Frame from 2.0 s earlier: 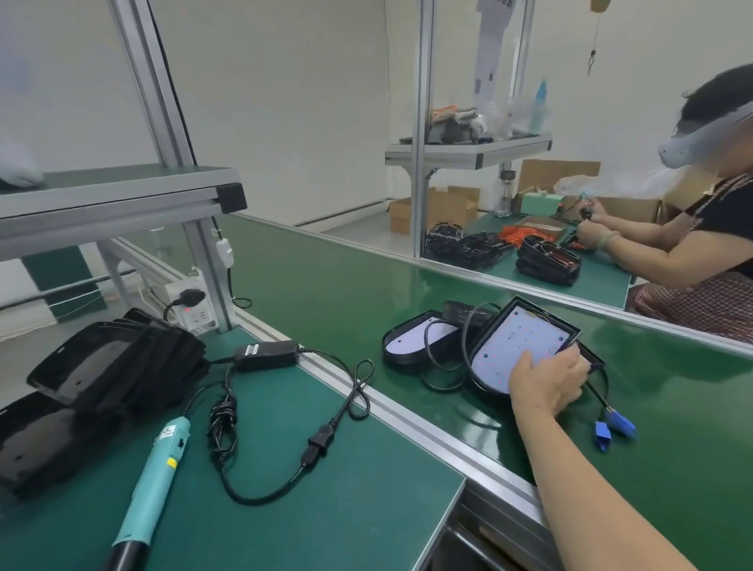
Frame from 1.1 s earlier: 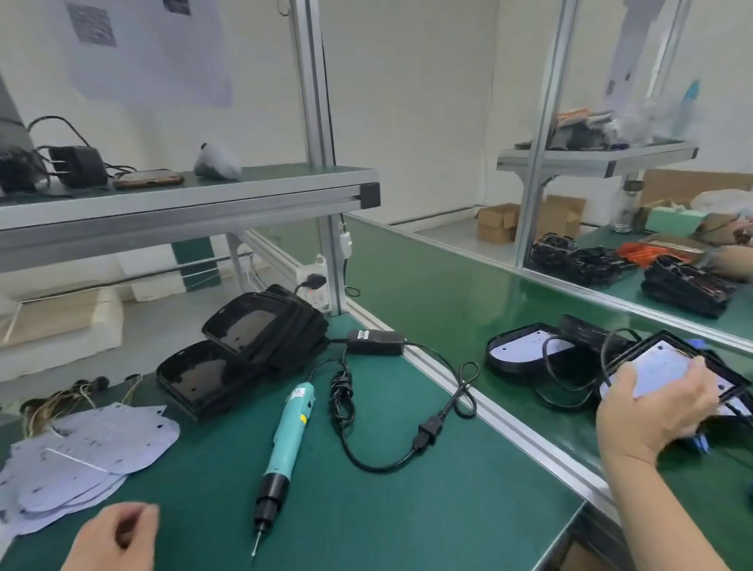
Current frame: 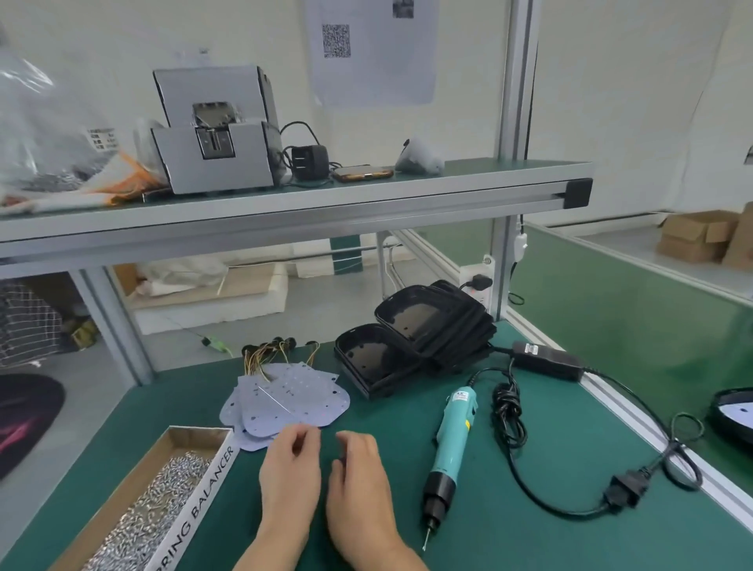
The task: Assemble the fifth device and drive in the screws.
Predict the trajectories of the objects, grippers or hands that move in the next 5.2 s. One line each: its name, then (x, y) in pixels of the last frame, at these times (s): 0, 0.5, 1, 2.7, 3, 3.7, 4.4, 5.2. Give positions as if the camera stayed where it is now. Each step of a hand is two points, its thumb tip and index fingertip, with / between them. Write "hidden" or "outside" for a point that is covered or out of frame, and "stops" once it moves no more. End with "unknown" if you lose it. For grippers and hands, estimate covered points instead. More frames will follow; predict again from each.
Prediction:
black plastic housing: (418, 312) hidden hidden hidden (311, 457) (313, 459) (311, 452) (321, 455)
white LED board with cable: (288, 400) (288, 400) (288, 400) (288, 400) (288, 400) (284, 395) (277, 409) (228, 402)

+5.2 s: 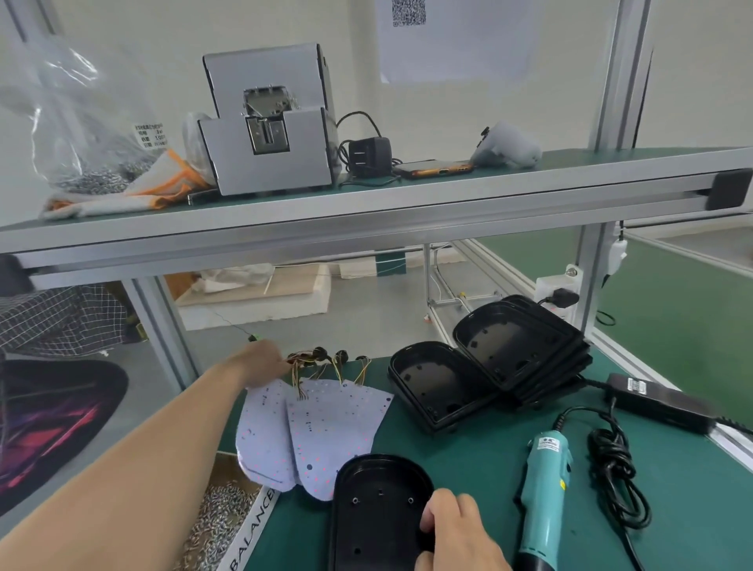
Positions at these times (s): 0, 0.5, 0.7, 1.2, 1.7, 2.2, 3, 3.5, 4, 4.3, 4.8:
black plastic housing: (380, 516) (391, 526) (387, 539) (393, 554) (393, 554) (393, 554) (393, 554) (393, 554) (383, 470) (386, 426) (358, 340)
white LED board with cable: (273, 436) (284, 435) (233, 455) outside outside outside (247, 570) outside outside outside outside
left hand: (282, 362)/(271, 372) (287, 346)/(279, 372) (268, 352)/(253, 374) (281, 417)/(307, 410) (310, 411)/(308, 389) (363, 414)/(362, 416) (311, 394)/(301, 418) (353, 500)/(336, 503) (340, 467)/(329, 497) (333, 443)/(312, 472) (315, 380)/(294, 393)
right hand: (432, 535)/(425, 507) (440, 537)/(433, 509) (438, 536)/(431, 514) (393, 458)/(402, 421) (318, 364)/(311, 362) (205, 301)/(229, 278) (417, 446)/(421, 466) (396, 528)/(422, 543) (404, 510)/(413, 423) (453, 536)/(432, 450) (433, 545)/(420, 535)

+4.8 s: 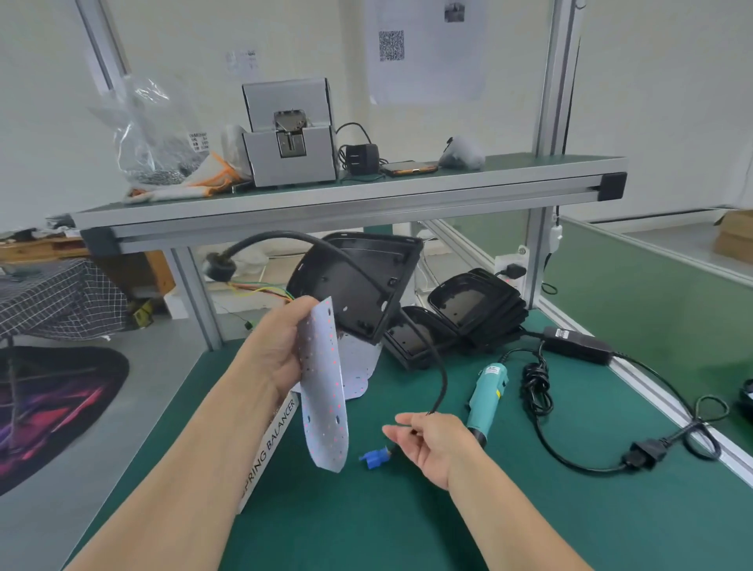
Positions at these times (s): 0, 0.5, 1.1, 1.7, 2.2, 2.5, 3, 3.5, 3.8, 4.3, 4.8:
black plastic housing: (356, 283) (373, 308) (391, 386) (383, 363) (402, 369) (402, 375) (400, 374) (408, 376) (413, 371) (395, 364) (372, 347)
white LED board with cable: (324, 384) (328, 409) (315, 424) (321, 404) (348, 411) (338, 419) (340, 418) (350, 419) (363, 418) (362, 434) (364, 424)
left hand: (329, 307)/(315, 314) (343, 330)/(334, 294) (378, 352)/(373, 295) (354, 326)/(361, 312) (362, 322)/(372, 298) (368, 326)/(381, 303) (372, 329)/(388, 303) (377, 340)/(393, 315) (381, 343)/(399, 319) (371, 353)/(380, 332) (354, 350)/(350, 316)
right hand: (407, 427)/(398, 422) (411, 342)/(402, 338) (410, 343)/(394, 341) (449, 370)/(436, 359) (404, 327)/(405, 292) (421, 326)/(415, 305) (411, 321)/(420, 285) (411, 316)/(413, 315) (420, 317)/(416, 317) (411, 346)/(400, 326) (382, 396)/(392, 398)

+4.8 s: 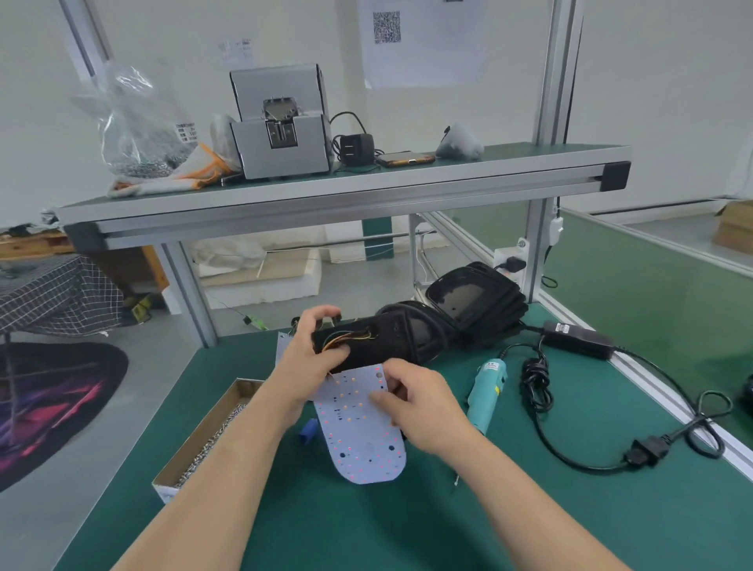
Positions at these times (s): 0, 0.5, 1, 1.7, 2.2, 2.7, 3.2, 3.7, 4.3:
black plastic housing: (367, 344) (345, 335) (354, 383) (358, 391) (363, 384) (355, 388) (366, 395) (355, 415) (329, 438)
white LED board with cable: (359, 423) (357, 426) (352, 387) (355, 393) (364, 387) (354, 390) (364, 396) (364, 424) hidden
left hand: (348, 348)/(344, 312) (300, 311)/(338, 326) (312, 295)/(342, 316) (330, 304)/(346, 324) (338, 316)/(346, 315) (344, 338)/(334, 319) (356, 344)/(347, 328) (339, 392)/(335, 370) (263, 365)/(287, 327)
right hand: (377, 394)/(387, 396) (381, 376)/(362, 344) (382, 347)/(369, 320) (417, 305)/(385, 299) (386, 342)/(378, 352) (398, 316)/(393, 299) (393, 333)/(391, 340) (419, 378)/(399, 350) (376, 386)/(412, 397)

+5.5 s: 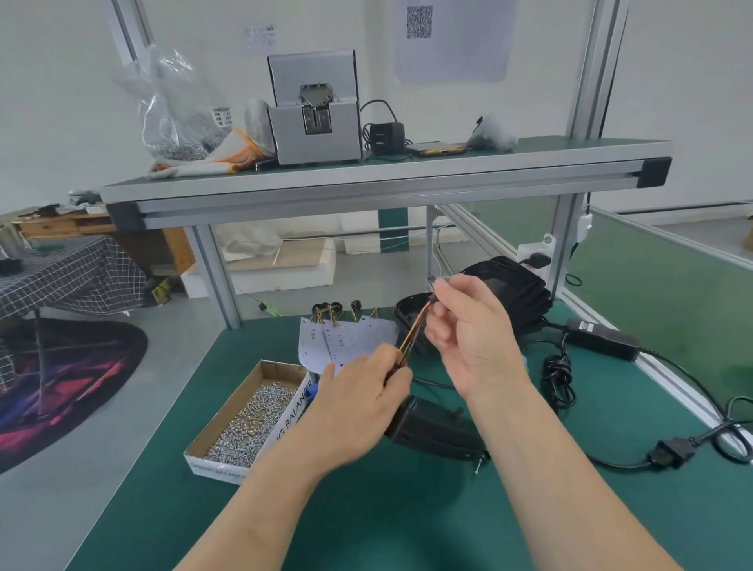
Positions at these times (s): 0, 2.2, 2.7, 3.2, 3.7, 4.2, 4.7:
black plastic housing: (426, 424) (343, 408) (386, 422) (408, 418) (399, 424) (397, 445) (396, 444)
white LED board with cable: hidden hidden (390, 419) (407, 417) (400, 423) (397, 446) (394, 447)
right hand: (430, 284)/(447, 286) (376, 357)/(379, 341) (451, 343)/(432, 346) (412, 391)/(407, 361) (415, 381)/(418, 331) (428, 434)/(424, 378) (426, 432)/(424, 379)

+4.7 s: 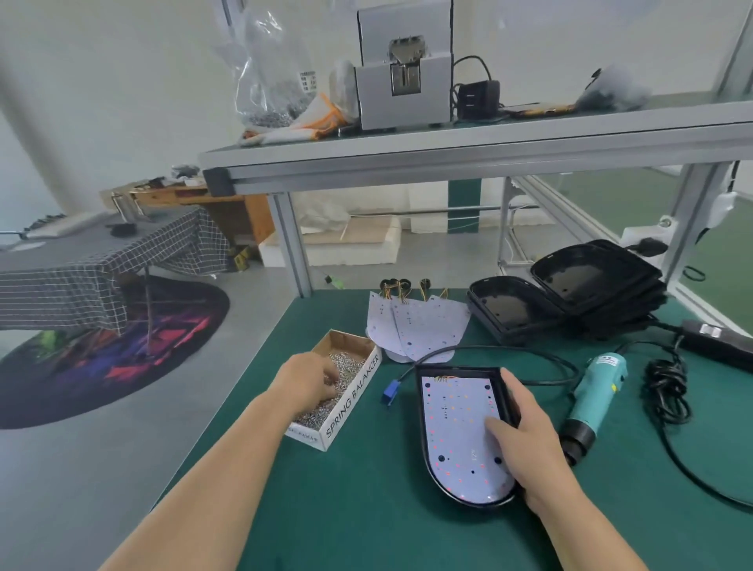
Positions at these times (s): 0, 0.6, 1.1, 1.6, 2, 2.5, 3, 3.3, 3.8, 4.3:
teal electric screwdriver: (592, 404) (592, 404) (592, 404) (597, 402) (592, 395) (665, 378) (639, 333) (654, 317) (663, 307) (661, 308)
small silver screw: hidden hidden hidden hidden hidden (484, 380) (486, 393) (497, 393) (500, 387) (497, 386)
left hand: (333, 391)/(337, 379) (321, 378)/(325, 378) (390, 343)/(393, 343) (451, 360)/(462, 358) (464, 377)/(475, 366) (483, 387)/(489, 381) (484, 398)/(487, 391) (492, 398)/(494, 391) stops
right hand: (497, 426)/(499, 370) (494, 424)/(491, 370) (535, 371)/(553, 365) (586, 398)/(608, 408) (565, 399)/(624, 378) (670, 340)/(629, 362) (602, 304)/(606, 290) (597, 290)/(620, 292) (594, 279)/(614, 286) (593, 280)/(611, 289)

